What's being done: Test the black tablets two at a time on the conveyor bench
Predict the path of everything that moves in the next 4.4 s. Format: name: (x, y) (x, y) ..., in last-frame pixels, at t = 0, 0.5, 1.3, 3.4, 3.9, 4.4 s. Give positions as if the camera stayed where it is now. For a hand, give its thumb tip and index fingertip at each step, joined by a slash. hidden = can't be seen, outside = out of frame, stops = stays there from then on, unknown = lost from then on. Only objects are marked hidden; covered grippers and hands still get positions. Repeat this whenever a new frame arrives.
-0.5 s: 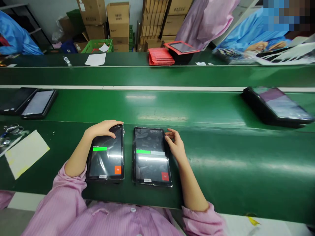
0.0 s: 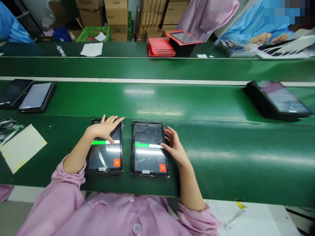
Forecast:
black tablet: (106, 147) (106, 146) (106, 147) (111, 151) stops
black tablet: (150, 149) (149, 149) (149, 149) (152, 148) (152, 144) (152, 139)
left hand: (116, 143)/(124, 118) (117, 135)/(122, 130) (118, 134)/(122, 128) (101, 133)/(104, 123) stops
right hand: (161, 142)/(167, 128) (163, 142)/(165, 137) (162, 142)/(163, 133) (164, 140)/(165, 132) unknown

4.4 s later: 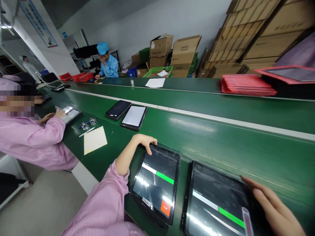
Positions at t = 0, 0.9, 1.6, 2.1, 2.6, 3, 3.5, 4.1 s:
black tablet: (157, 182) (153, 175) (152, 175) (151, 177) (153, 178) stops
black tablet: (221, 203) outside outside outside outside outside outside outside
left hand: (150, 156)/(155, 147) (142, 153)/(142, 140) (168, 165)/(171, 155) (179, 158)/(179, 151) (206, 234)/(183, 194) (195, 228)/(178, 191) (195, 227)/(180, 192) (201, 231)/(186, 190)
right hand: (251, 186)/(241, 177) (241, 198)/(226, 185) (261, 221)/(253, 209) (252, 221)/(248, 210) (250, 219)/(246, 209) (247, 218)/(243, 207) (247, 219)/(245, 207) outside

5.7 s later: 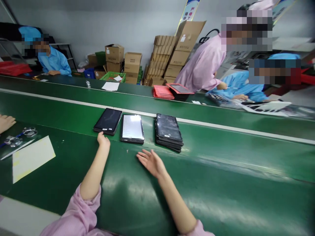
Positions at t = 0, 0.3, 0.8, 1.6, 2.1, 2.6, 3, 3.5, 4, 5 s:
black tablet: (108, 121) (113, 118) (118, 127) (106, 157) (106, 159) (107, 164) (108, 164) (107, 167) (117, 168) (117, 168)
black tablet: (132, 128) (135, 124) (141, 136) (150, 186) (151, 187) (150, 187) (151, 186) (152, 190) stops
right hand: (152, 147)/(145, 147) (143, 135)/(140, 134) (147, 157)/(147, 160) (140, 195)/(140, 191) (144, 203)/(142, 191) (155, 195)/(152, 186) (144, 192)/(145, 180) (157, 159)/(153, 159) (168, 159)/(159, 162) (180, 155)/(167, 156)

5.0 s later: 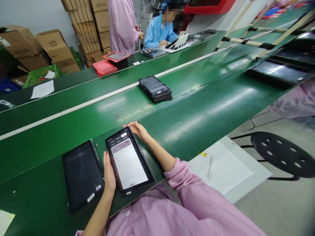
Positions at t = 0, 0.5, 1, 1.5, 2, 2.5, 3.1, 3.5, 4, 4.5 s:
right hand: (134, 121)/(129, 128) (126, 134)/(128, 128) (136, 132)/(135, 130) (135, 140)/(137, 140) (135, 140)/(138, 140) (135, 140)/(135, 138) (132, 142)/(134, 132) (133, 142)/(134, 132) (134, 138)/(133, 134) (136, 141)/(136, 134)

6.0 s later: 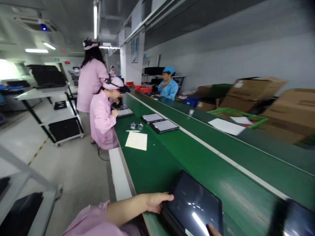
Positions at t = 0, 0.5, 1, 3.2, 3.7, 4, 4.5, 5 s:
black tablet: (194, 206) (140, 174) outside hidden hidden hidden hidden hidden
left hand: (174, 195)/(175, 204) (127, 192)/(125, 186) outside unknown

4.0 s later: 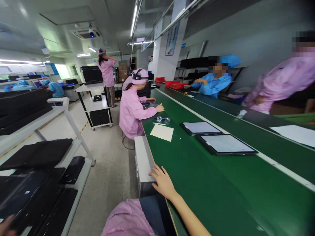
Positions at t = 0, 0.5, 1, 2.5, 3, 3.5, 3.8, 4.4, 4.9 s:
black tablet: (226, 144) (226, 144) (226, 144) (263, 204) (278, 233) (278, 233) outside outside outside
black tablet: (200, 128) (200, 128) (200, 128) (216, 147) (209, 171) (199, 183) (199, 183) (202, 190) (204, 188)
right hand: (156, 183)/(149, 174) (214, 181)/(216, 177) (246, 188)/(235, 182) outside unknown

